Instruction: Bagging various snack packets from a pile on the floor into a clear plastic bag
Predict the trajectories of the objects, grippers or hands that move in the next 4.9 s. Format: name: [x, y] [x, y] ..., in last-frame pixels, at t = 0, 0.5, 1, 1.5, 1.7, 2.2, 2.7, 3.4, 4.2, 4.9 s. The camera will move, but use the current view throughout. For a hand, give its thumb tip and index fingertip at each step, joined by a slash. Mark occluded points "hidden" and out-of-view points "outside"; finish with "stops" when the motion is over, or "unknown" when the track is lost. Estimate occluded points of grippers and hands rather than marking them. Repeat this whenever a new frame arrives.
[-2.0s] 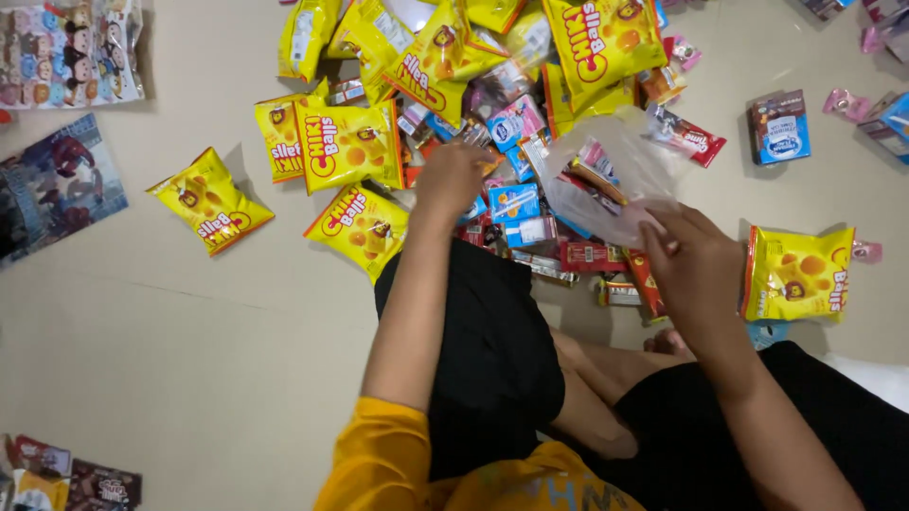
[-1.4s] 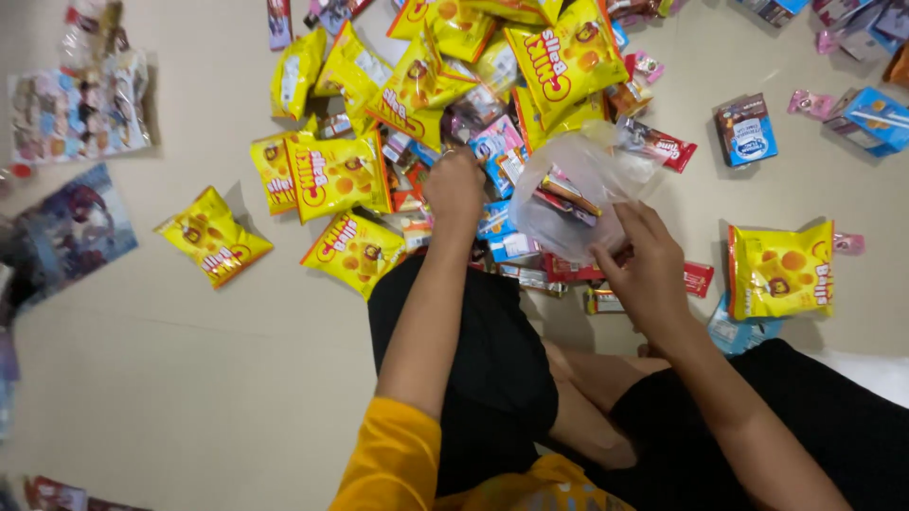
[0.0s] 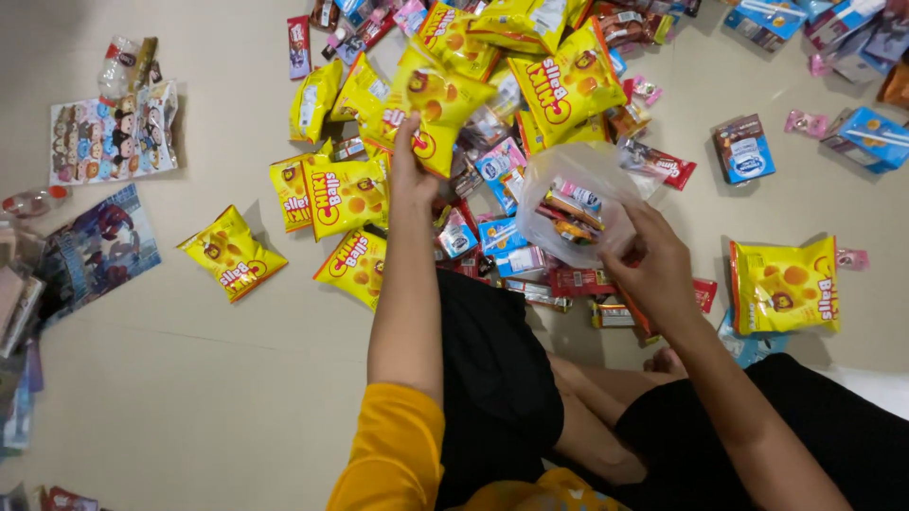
clear plastic bag: [579, 199] [602, 195] [603, 187] [593, 193] [594, 191] [604, 179] [596, 181] [597, 180] [592, 178] [590, 169]
yellow Chiki Balls packet: [433, 104] [578, 220] [618, 213] [573, 207] [582, 199] [617, 182] [621, 178] [623, 180] [598, 177] [592, 160]
left hand: [418, 108]/[430, 121] [565, 234]/[606, 195] [593, 208]/[619, 198] [561, 246]/[560, 176] [545, 217]/[549, 180] [540, 161]/[544, 145] [527, 161]/[534, 144] [531, 162]/[537, 145] [546, 178]/[547, 135] [543, 174]/[536, 122]
right hand: [601, 254]/[619, 204] [605, 255]/[620, 202] [604, 255]/[619, 207] [617, 248]/[648, 180] [621, 242]/[650, 179] [662, 224]/[690, 177] [577, 286]/[572, 269] [583, 263]/[581, 248] [610, 184]/[604, 170] [582, 203]/[574, 180]

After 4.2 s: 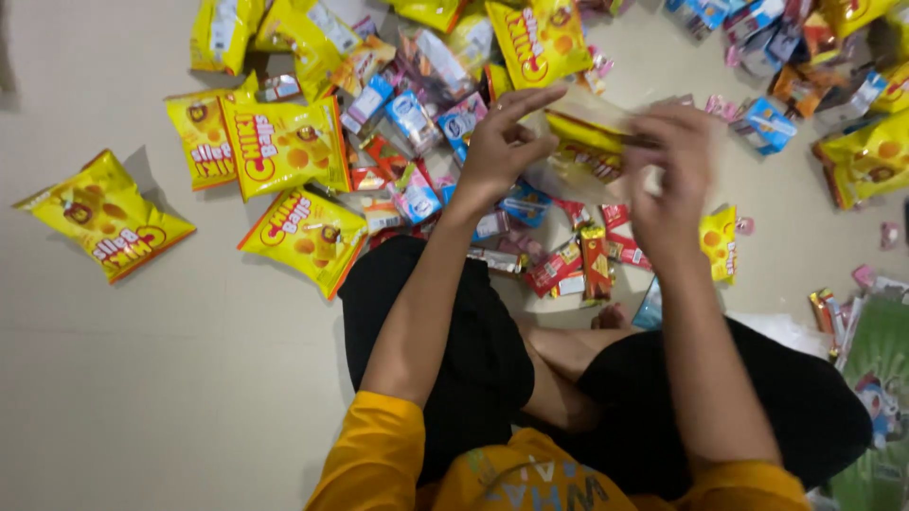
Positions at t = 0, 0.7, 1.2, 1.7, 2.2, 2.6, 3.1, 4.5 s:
clear plastic bag: [589, 142] [579, 134] [582, 147] [715, 202] outside outside outside hidden
yellow Chiki Balls packet: [588, 142] [575, 125] [582, 132] [670, 224] outside outside outside hidden
left hand: [555, 138]/[564, 90] [546, 134]/[545, 76] [518, 131]/[550, 123] outside [472, 194]/[454, 208] [487, 228]/[491, 194] [488, 239]/[489, 213] [803, 461]/[808, 440]
right hand: [639, 146]/[639, 130] [586, 166]/[582, 142] [655, 156]/[643, 159] [771, 249]/[833, 220] outside outside outside [713, 347]/[745, 310]

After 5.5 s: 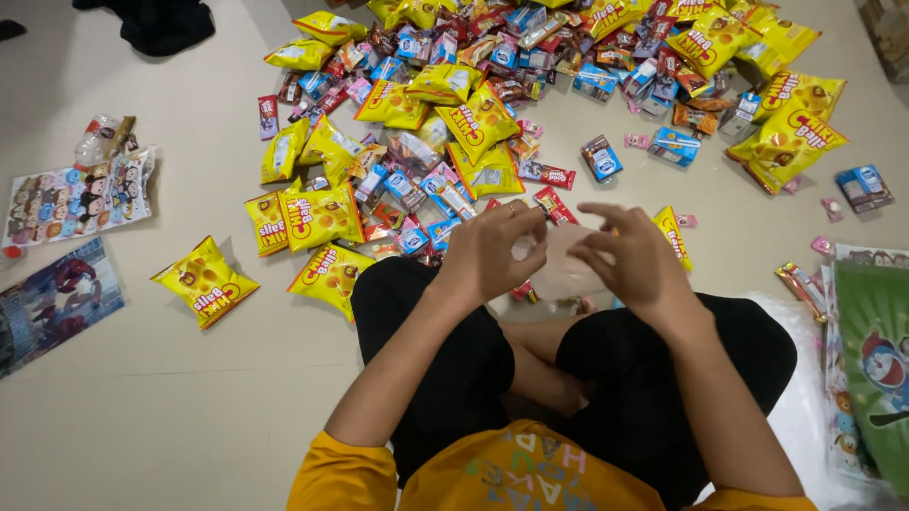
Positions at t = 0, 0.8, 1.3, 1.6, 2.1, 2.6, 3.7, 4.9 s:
clear plastic bag: [557, 263] [544, 282] [550, 145] [530, 210] [531, 229] [533, 193] [516, 195] [516, 202]
brown and blue milk carton: [601, 158] [601, 158] [601, 158] [601, 158] [599, 153] [537, 195] [516, 227] [518, 226]
red and gold wafer bar: [564, 269] [564, 269] [564, 269] hidden hidden hidden [569, 263] [511, 225]
left hand: [550, 248]/[538, 242] [524, 270]/[528, 264] [505, 198]/[547, 179] [487, 246]/[497, 234] [492, 259]/[501, 255] [500, 234]/[513, 207] [494, 240]/[513, 197] [503, 240]/[512, 193]
right hand: [573, 255]/[579, 255] [574, 281]/[548, 267] [571, 185]/[590, 174] [556, 244]/[540, 241] [587, 166]/[611, 136] [539, 207]/[528, 182] [576, 271]/[583, 268] [539, 285]/[527, 266]

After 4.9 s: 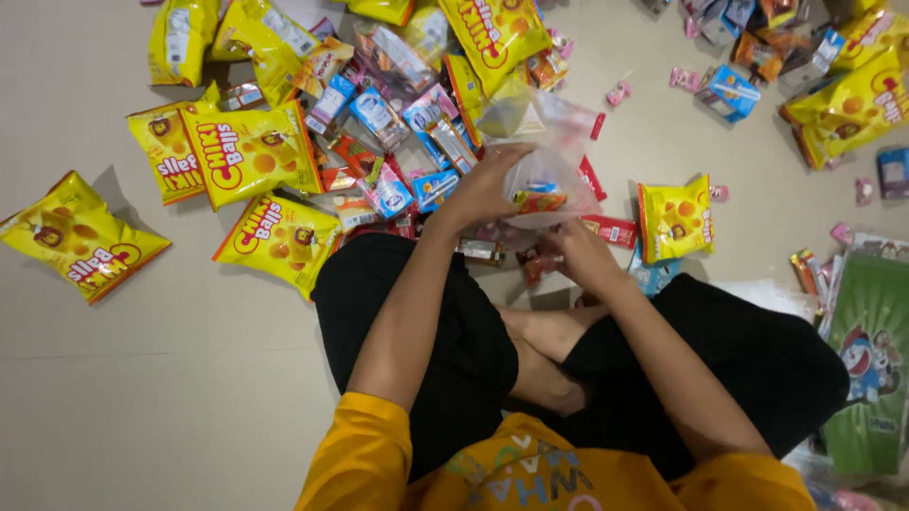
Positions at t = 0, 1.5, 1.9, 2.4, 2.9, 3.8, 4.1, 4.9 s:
clear plastic bag: [540, 159] [539, 143] [537, 143] [537, 143] [541, 148] [559, 160] [567, 171] [562, 165]
red and gold wafer bar: [540, 203] hidden hidden hidden hidden [559, 206] [566, 218] [561, 218]
red snack packet: [540, 264] [539, 169] [537, 170] [538, 179] [546, 183] [559, 190] [566, 201] [563, 200]
yellow Chiki Balls packet: [253, 152] [253, 152] [253, 152] [253, 152] [253, 152] [253, 152] [253, 152] [203, 157]
left hand: [517, 208]/[537, 146] [512, 201]/[530, 134] [511, 200]/[529, 134] [515, 205]/[537, 143] [510, 213]/[541, 148] [503, 178]/[539, 153] [411, 144]/[402, 111] [303, 139]/[232, 116]
right hand: [549, 264]/[538, 240] [551, 230]/[544, 221] [524, 236]/[518, 227] [553, 222]/[554, 209] [545, 209]/[543, 180] [619, 220]/[597, 177] [625, 224]/[602, 186] [617, 220]/[599, 184]

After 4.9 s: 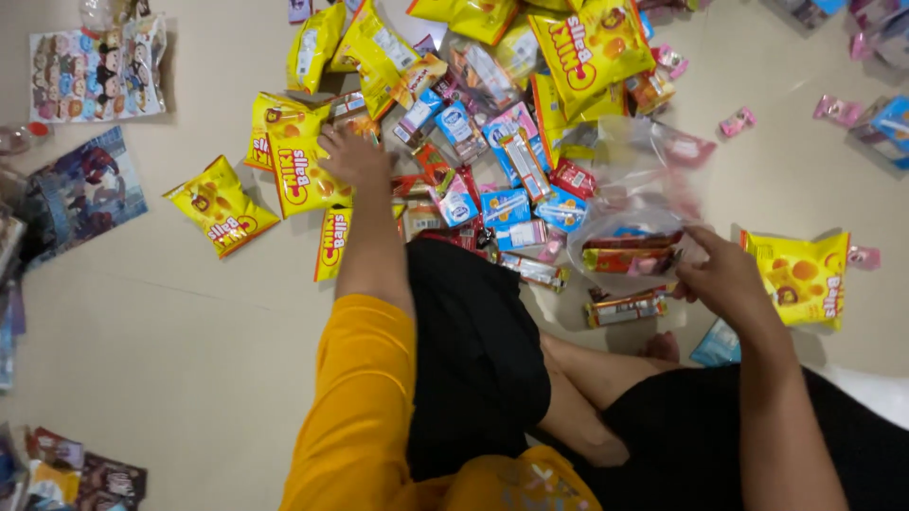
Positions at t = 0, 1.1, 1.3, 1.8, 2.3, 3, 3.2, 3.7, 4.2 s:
clear plastic bag: [636, 206] [657, 207] [652, 212] [652, 223] [631, 214] [638, 213] [654, 259] hidden outside
yellow Chiki Balls packet: [798, 277] [798, 277] [798, 277] [778, 277] [668, 277] [660, 241] [677, 241] [736, 490] outside
small orange snack packet: [355, 128] [636, 252] [629, 245] [640, 262] hidden hidden hidden hidden hidden
yellow Chiki Balls packet: [308, 160] [356, 154] stops
left hand: [393, 150]/[339, 126] [618, 250]/[622, 243] [588, 254]/[602, 235] [597, 266]/[636, 229] [603, 273]/[640, 222] [591, 239]/[621, 203] [603, 232]/[632, 178] unknown
right hand: [689, 275]/[678, 232] [676, 262]/[674, 222] [691, 269]/[677, 229] [764, 278]/[851, 294] [698, 301]/[722, 275] [679, 281]/[693, 267] [732, 273]/[749, 244] [903, 362]/outside outside

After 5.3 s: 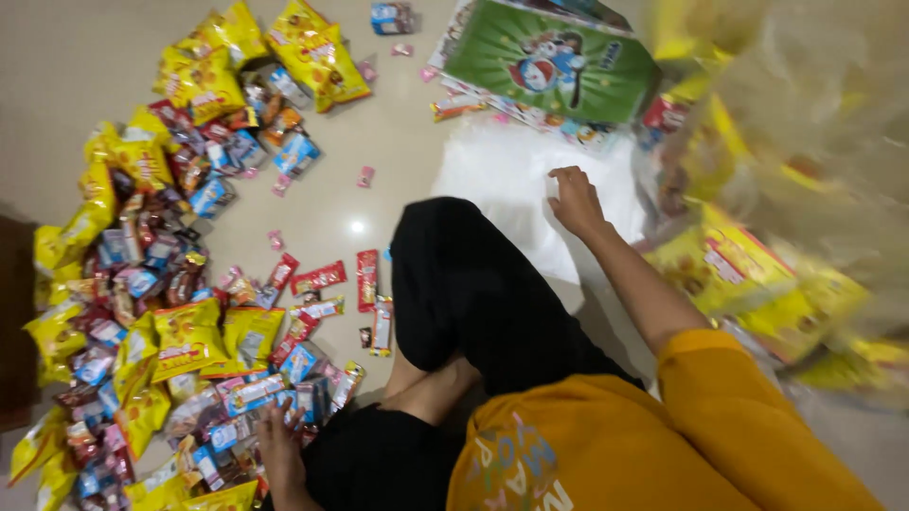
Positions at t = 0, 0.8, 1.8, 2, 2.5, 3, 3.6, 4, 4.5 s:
clear plastic bag: hidden [466, 159] [285, 284] [276, 280] [261, 354] [217, 367] [178, 354] [308, 299] [300, 310]
left hand: [277, 407]/[273, 397] [293, 399]/[296, 389] [226, 354]/[211, 341] [205, 359]/[192, 353] [213, 388]/[182, 372] [172, 442]/[178, 434] [198, 401]/[168, 373] [336, 362]/[327, 344] [291, 416]/[264, 447]
right hand: [552, 201]/[552, 174] [502, 185]/[516, 181] [331, 228]/[315, 220] [331, 233]/[313, 223] [274, 282]/[266, 260] [259, 340]/[240, 317] [251, 301]/[206, 297] [377, 278]/[351, 295] [356, 291]/[317, 294]

